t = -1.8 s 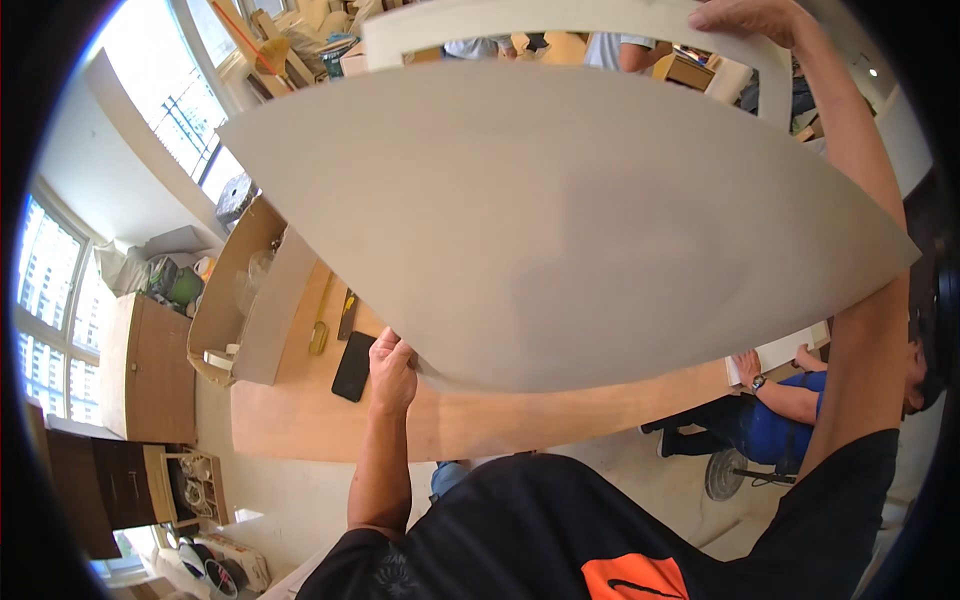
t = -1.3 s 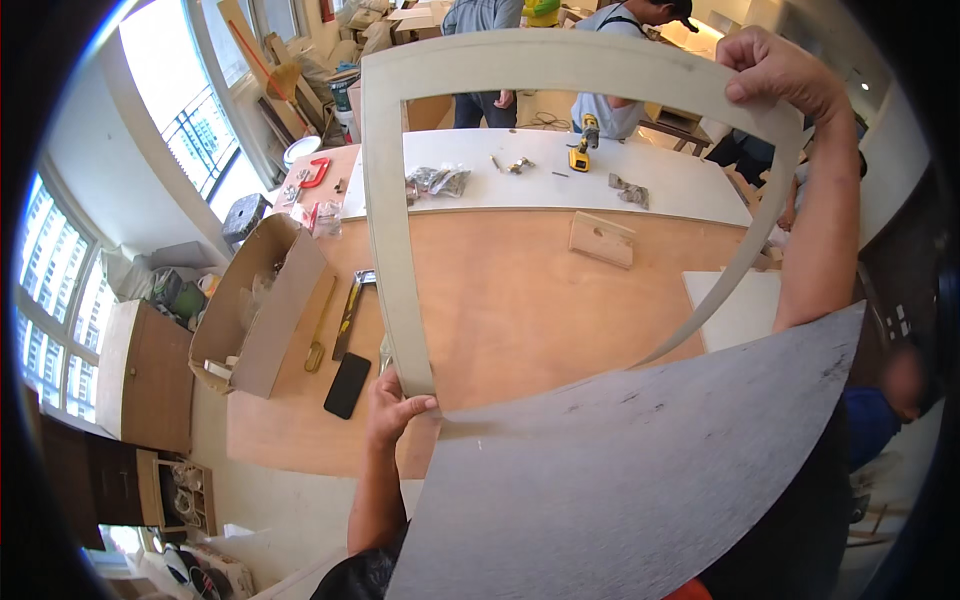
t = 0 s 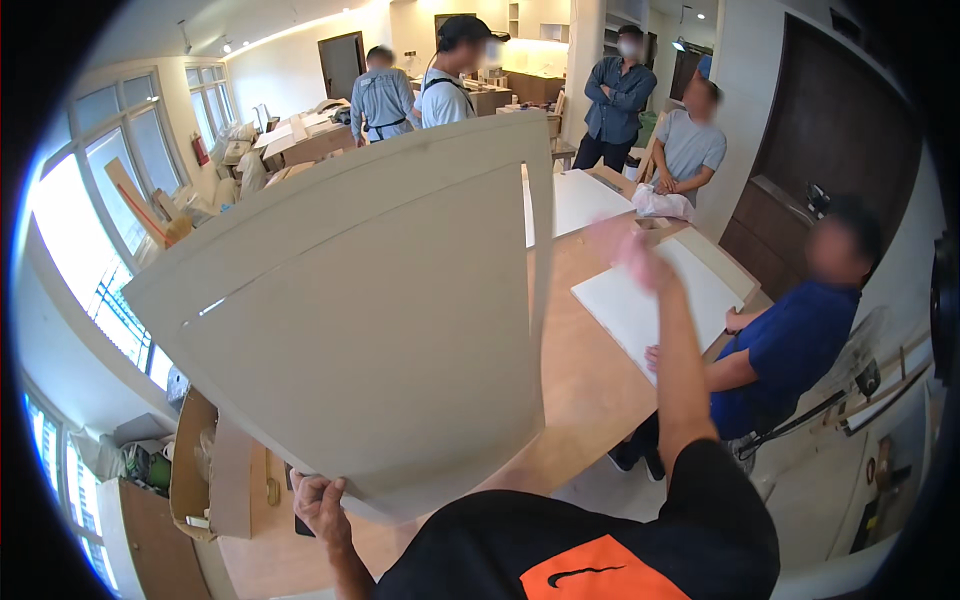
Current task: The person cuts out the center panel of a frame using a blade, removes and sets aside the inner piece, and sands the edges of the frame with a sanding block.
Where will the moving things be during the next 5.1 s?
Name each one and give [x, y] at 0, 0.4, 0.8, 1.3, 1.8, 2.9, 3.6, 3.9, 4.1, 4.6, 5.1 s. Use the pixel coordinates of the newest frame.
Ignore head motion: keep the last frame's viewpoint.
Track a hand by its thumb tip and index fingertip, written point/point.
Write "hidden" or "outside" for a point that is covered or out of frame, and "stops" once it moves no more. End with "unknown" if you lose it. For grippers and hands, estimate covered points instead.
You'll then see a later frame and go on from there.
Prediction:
cream laminate sheet with frame and center panel: [382, 322] [368, 356] [396, 416] [409, 416] [431, 419] [436, 429] [439, 433] [443, 431] [444, 429] [446, 425] [441, 433]
left hand: [342, 476]/[333, 486] [322, 436]/[320, 441] [318, 414]/[315, 413] [335, 426]/[334, 425] [354, 433]/[347, 436] [375, 444]/[379, 448] [377, 453]/[384, 456] [376, 444]/[380, 451] [382, 445]/[385, 451] [389, 460]/[378, 469] [360, 455]/[363, 455]
right hand: [622, 237]/[596, 226] [518, 373]/[511, 371] [527, 414]/[540, 416] [515, 455]/[514, 464] [529, 450]/[525, 449] [561, 457]/[555, 455] [564, 445]/[575, 426] [571, 459]/[584, 441] [574, 463]/[590, 448] [579, 466]/[597, 451] [565, 489]/[563, 480]

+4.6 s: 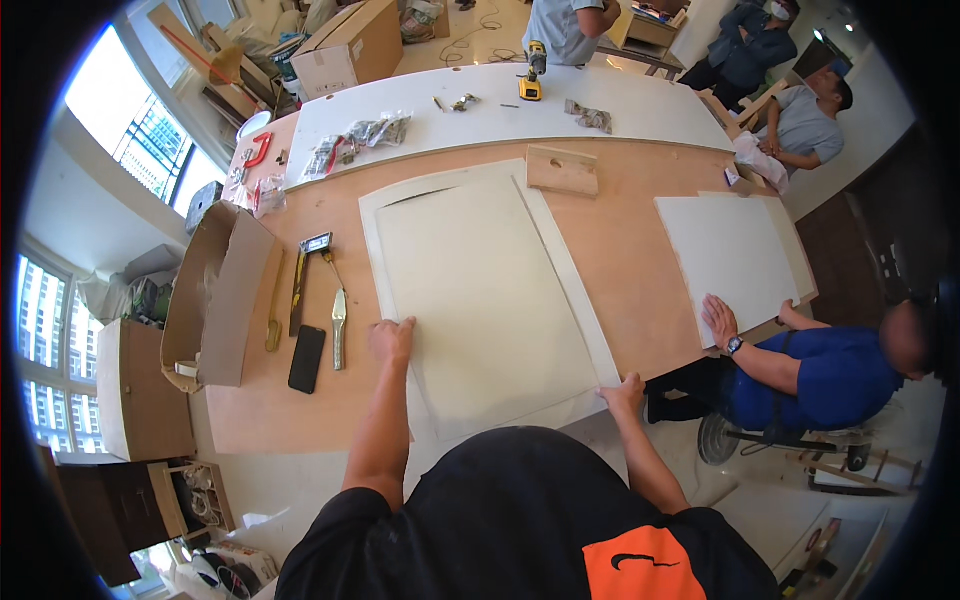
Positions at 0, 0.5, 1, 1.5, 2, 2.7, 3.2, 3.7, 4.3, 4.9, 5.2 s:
cream laminate sheet with frame and center panel: [480, 292] [472, 300] [453, 279] [456, 243] [458, 268] [472, 310] stops
silver metal blade knife: [339, 328] [339, 328] [339, 328] [339, 328] [339, 330] [445, 407] [532, 400] [538, 407] [542, 409] [541, 394] [541, 395]
left hand: [409, 318]/[394, 325] [379, 307]/[382, 306] [358, 309]/[360, 299] [357, 309]/[345, 311] [344, 339]/[334, 336] [453, 403]/[445, 393] [534, 387]/[521, 370] [540, 389]/[535, 364] [543, 392]/[537, 367] [540, 372]/[532, 348] [541, 375]/[533, 350]
right hand: [603, 385]/[625, 377] [580, 405]/[580, 394] [578, 395]/[578, 379] [553, 342]/[556, 328] [561, 358]/[563, 343] [560, 367]/[565, 336] [554, 362]/[554, 334] stops

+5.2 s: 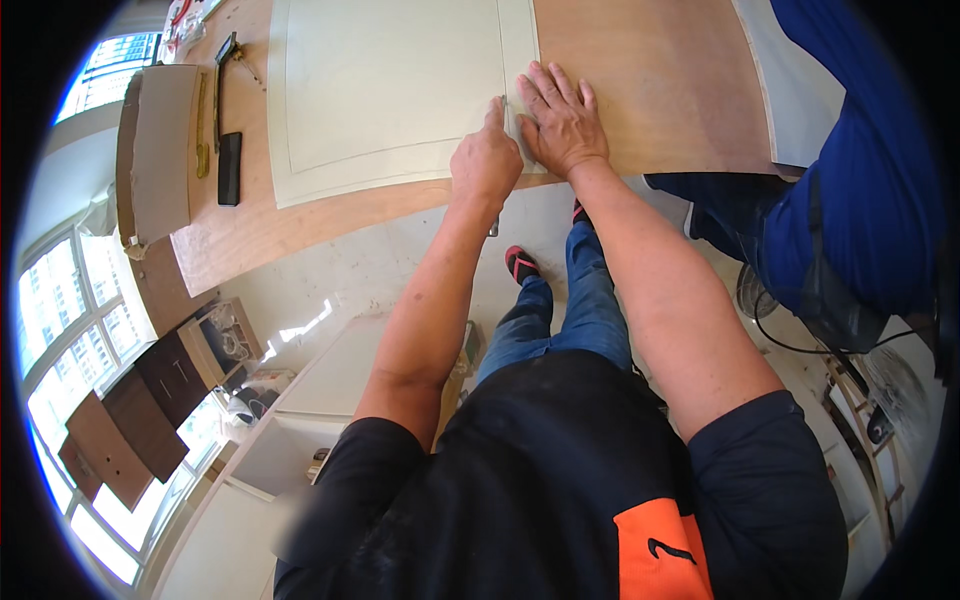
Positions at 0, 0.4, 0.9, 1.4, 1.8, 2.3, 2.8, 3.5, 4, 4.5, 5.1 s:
silver metal blade knife: [498, 165] [502, 184] [495, 181] [497, 169] [501, 178] [497, 165] [500, 176] [502, 197] [496, 173] [503, 179] [461, 165]
left hand: [502, 135]/[493, 99] [506, 162]/[495, 121] [498, 149]/[489, 116] [501, 133]/[493, 101] [504, 146]/[492, 113] [500, 129]/[491, 100] [505, 150]/[495, 115] [506, 166]/[497, 132] [498, 140]/[490, 110] [507, 148]/[496, 112] [467, 129]/[456, 111]

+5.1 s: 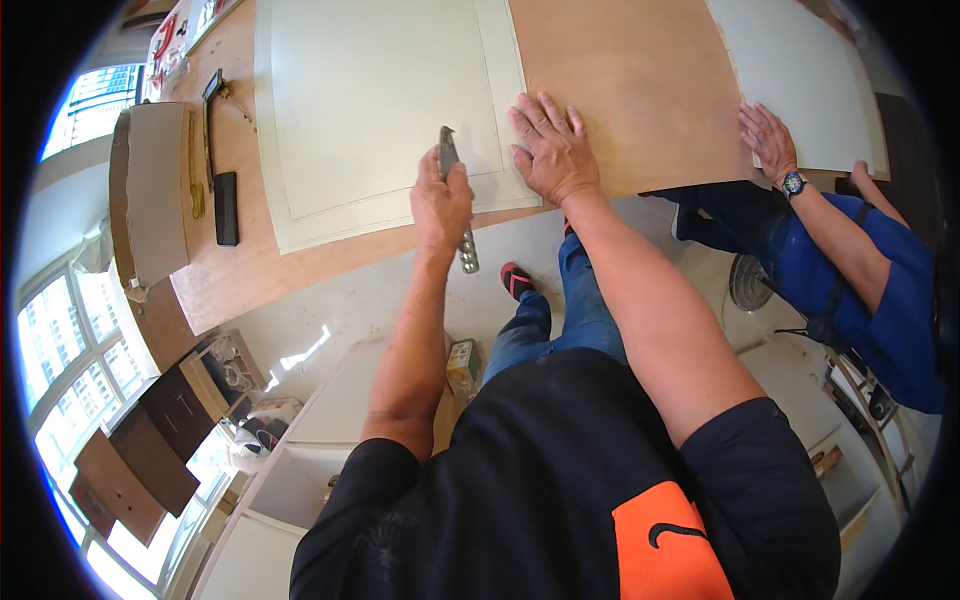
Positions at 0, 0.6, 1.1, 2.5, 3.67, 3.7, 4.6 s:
silver metal blade knife: [458, 199] [432, 201] [429, 179] [460, 168] [461, 170] [461, 170] [449, 177]
left hand: [461, 164]/[448, 146] [452, 175]/[439, 177] [460, 174]/[447, 168] [483, 165]/[473, 156] [485, 169]/[477, 163] [483, 170]/[477, 163] [479, 175]/[468, 168]
right hand: [516, 143]/[513, 107] [520, 146]/[520, 108] [551, 176]/[605, 192] unknown

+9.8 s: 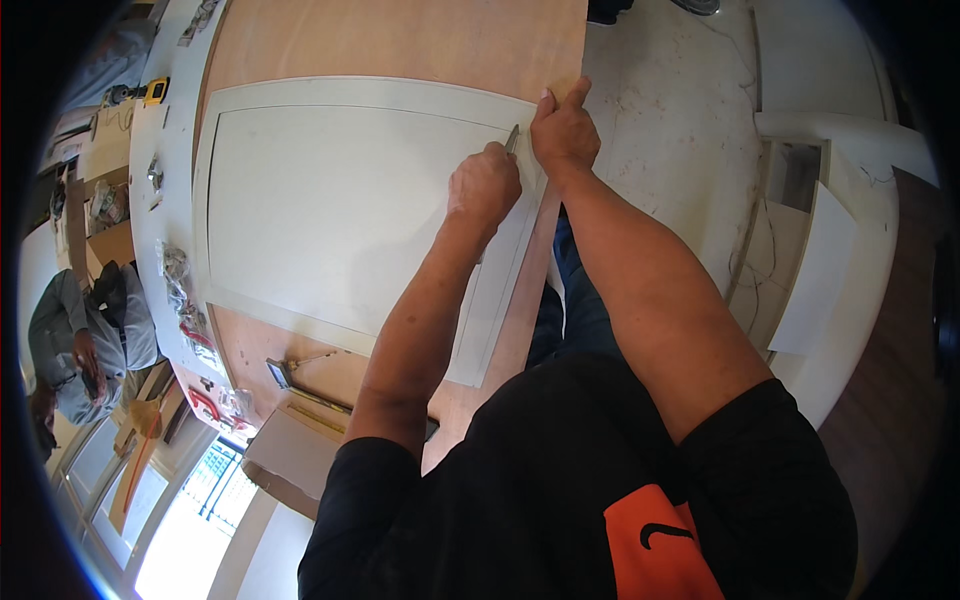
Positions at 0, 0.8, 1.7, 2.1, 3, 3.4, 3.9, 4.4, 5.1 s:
silver metal blade knife: [498, 184] [494, 187] [502, 182] [501, 190] [424, 349] [467, 382] [401, 381] [401, 397] [401, 397]
left hand: [513, 154]/[497, 161] [505, 156]/[491, 167] [514, 155]/[500, 163] [514, 160]/[503, 168] [421, 328]/[411, 330] [456, 368]/[451, 371] [394, 370]/[386, 377] [447, 365]/[430, 373] [440, 389]/[448, 383]
right hand: [545, 92]/[591, 81] [544, 93]/[590, 79] [545, 93]/[593, 80] [545, 93]/[592, 80] [531, 96]/[567, 62] [513, 141]/[517, 71] [510, 132]/[512, 60] [510, 128]/[512, 76] [518, 110]/[513, 70]

